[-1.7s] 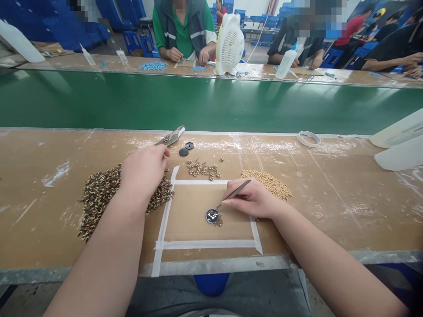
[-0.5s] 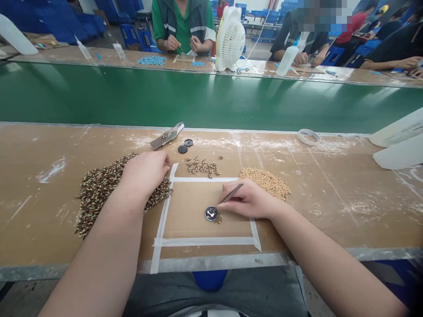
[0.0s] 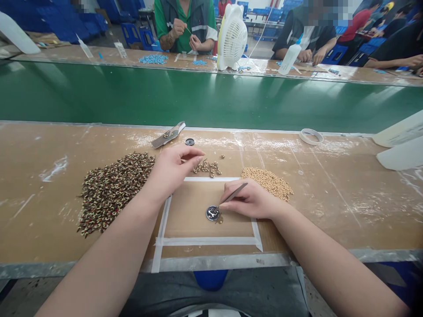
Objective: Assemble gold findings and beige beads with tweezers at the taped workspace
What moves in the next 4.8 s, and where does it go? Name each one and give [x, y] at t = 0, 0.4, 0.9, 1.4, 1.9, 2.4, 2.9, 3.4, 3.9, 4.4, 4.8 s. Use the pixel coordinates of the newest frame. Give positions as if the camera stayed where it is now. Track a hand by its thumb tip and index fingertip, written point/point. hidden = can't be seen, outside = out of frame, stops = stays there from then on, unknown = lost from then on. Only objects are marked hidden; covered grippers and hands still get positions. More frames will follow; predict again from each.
metal tweezers: [233, 194] [260, 166] [259, 165] [260, 164] [256, 162] [250, 163] [248, 162] [247, 162] [247, 163] [249, 165] [257, 158]
small gold finding: [204, 156] [220, 168] [222, 171] [225, 174] [226, 174] [225, 174] [224, 175] [224, 175] [224, 175] [223, 172] [220, 169]
left hand: [203, 159]/[203, 157] [218, 169]/[219, 166] [219, 172]/[218, 166] [224, 177]/[222, 170] [229, 176]/[226, 174] [228, 176]/[224, 173] [227, 177]/[220, 173] [227, 177]/[219, 174] [226, 176]/[215, 175] [225, 172]/[209, 171] [222, 170]/[208, 167]
right hand: [222, 208]/[221, 210] [246, 169]/[245, 177] [245, 169]/[245, 176] [246, 166]/[246, 174] [242, 164]/[244, 173] [238, 166]/[241, 176] [237, 165]/[239, 174] [236, 165]/[237, 174] [235, 166]/[237, 174] [237, 166]/[239, 175] [244, 158]/[242, 164]

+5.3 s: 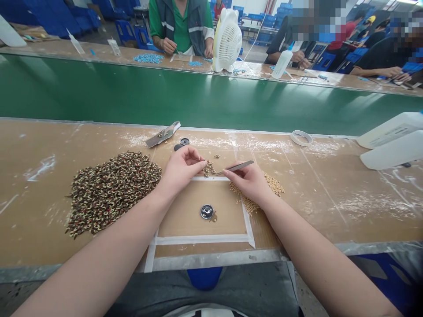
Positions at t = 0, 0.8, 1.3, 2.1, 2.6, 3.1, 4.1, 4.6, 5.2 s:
metal tweezers: [237, 167] [223, 178] [237, 166] [236, 165] [234, 166] [243, 166] [241, 161] stops
small gold finding: [206, 162] [208, 164] [208, 164] [212, 165] [210, 164] [213, 170] [218, 176] stops
left hand: [211, 163]/[198, 160] [211, 164]/[202, 161] [210, 164]/[203, 162] [213, 167]/[208, 163] [211, 166]/[209, 162] [212, 172]/[212, 167] [219, 178]/[218, 168] stops
right hand: [224, 172]/[223, 175] [221, 180]/[218, 181] [228, 171]/[229, 175] [227, 169]/[227, 174] [225, 171]/[225, 175] [231, 169]/[228, 173] [233, 165]/[233, 170] stops

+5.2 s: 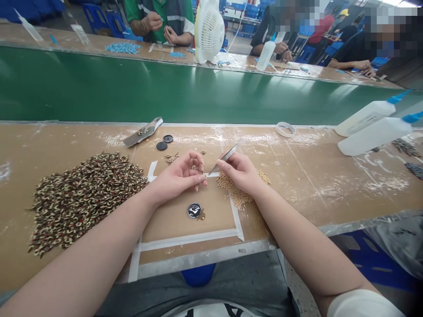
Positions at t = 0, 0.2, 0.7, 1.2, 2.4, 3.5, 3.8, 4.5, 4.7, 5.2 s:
metal tweezers: [224, 158] [225, 158] [225, 159] [223, 160] [234, 150] [225, 177] [228, 179] [229, 179] [229, 180] [226, 170]
left hand: [206, 177]/[201, 167] [205, 176]/[202, 164] [205, 177]/[203, 165] [206, 178]/[204, 165] [204, 170]/[199, 158] [207, 169]/[199, 162] [207, 171]/[200, 165] [207, 171]/[200, 166] [207, 171]/[200, 166] [203, 166]/[195, 162]
right hand: [216, 162]/[219, 167] [216, 164]/[218, 169] [214, 166]/[216, 171] [214, 167]/[216, 172] [225, 155]/[226, 164] [208, 175]/[210, 171] [209, 176]/[211, 173] [209, 175]/[212, 174] [210, 175]/[212, 174] [213, 170]/[214, 159]

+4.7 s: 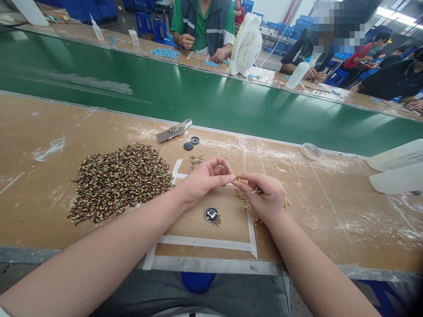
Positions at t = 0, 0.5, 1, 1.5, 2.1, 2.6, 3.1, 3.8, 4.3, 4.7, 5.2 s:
metal tweezers: [254, 191] [251, 180] [263, 161] [262, 162] [250, 174] [247, 176] [258, 171] [258, 168] [259, 169] [259, 169] [246, 185]
tiny beige bead: hidden hidden hidden hidden hidden hidden hidden [232, 173] [232, 173] [232, 176] [224, 200]
left hand: [235, 178]/[227, 172] [231, 173]/[223, 167] [204, 157]/[201, 154] [205, 156]/[206, 154] [224, 168]/[222, 170] [227, 172]/[224, 175] [237, 177]/[234, 187] [235, 172]/[229, 182] [234, 172]/[229, 183] [230, 170]/[229, 183] [170, 166]/[165, 168]
right hand: [235, 182]/[238, 182] [238, 178]/[241, 167] [261, 160]/[251, 162] [258, 161]/[255, 167] [244, 175]/[244, 181] [241, 176]/[242, 183] [258, 169]/[250, 173] [257, 166]/[249, 170] [255, 168]/[250, 172] [258, 166]/[251, 172] [241, 186]/[239, 193]

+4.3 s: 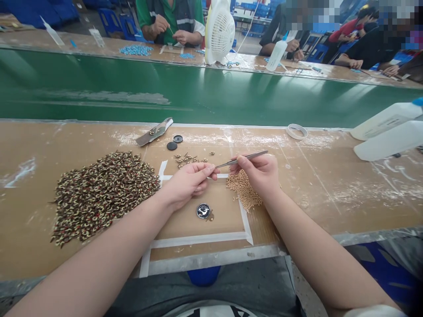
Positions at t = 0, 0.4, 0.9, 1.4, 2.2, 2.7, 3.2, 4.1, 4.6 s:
metal tweezers: [241, 159] [242, 159] [231, 177] [221, 192] [220, 191] [226, 184] [239, 159] [231, 164] [230, 164]
small gold finding: hidden hidden hidden hidden hidden [200, 166] [211, 178] stops
tiny beige bead: [215, 167] [216, 170] [211, 196] hidden hidden hidden [218, 172] [212, 177] hidden
left hand: [218, 166]/[216, 177] [214, 164]/[216, 177] [154, 171]/[149, 174] [155, 173]/[153, 174] [171, 167]/[172, 166] [201, 168]/[200, 168] [210, 180]/[214, 180] [213, 183]/[212, 175] [213, 183]/[211, 175]
right hand: [237, 158]/[234, 163] [240, 156]/[235, 163] [226, 179]/[226, 186] [215, 199]/[219, 208] [214, 198]/[217, 204] [221, 187]/[222, 193] [238, 154]/[236, 165] [226, 159]/[231, 177] [224, 160]/[232, 178]

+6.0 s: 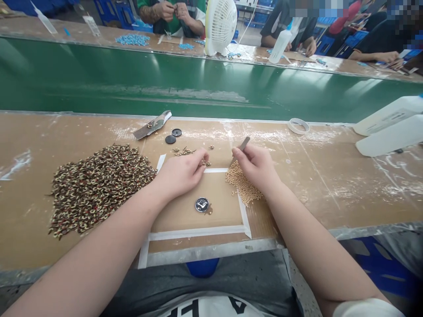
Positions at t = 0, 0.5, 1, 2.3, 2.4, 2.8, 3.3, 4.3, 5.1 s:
metal tweezers: [239, 151] [235, 154] [245, 152] [242, 153] [242, 153] [243, 153] [244, 153] [245, 156] [220, 186]
left hand: [204, 168]/[207, 162] [206, 164]/[207, 160] [219, 163]/[221, 174] [215, 169]/[211, 176] [213, 169]/[206, 176] [215, 165]/[210, 175] [216, 164]/[213, 175] [217, 171]/[214, 178] [154, 171]/[148, 176]
right hand: [235, 149]/[241, 163] [229, 154]/[238, 167] [244, 149]/[236, 156] [246, 145]/[237, 154] [246, 145]/[237, 155] [244, 147]/[234, 154] [244, 150]/[235, 155] [242, 154]/[235, 160] [213, 190]/[218, 198]

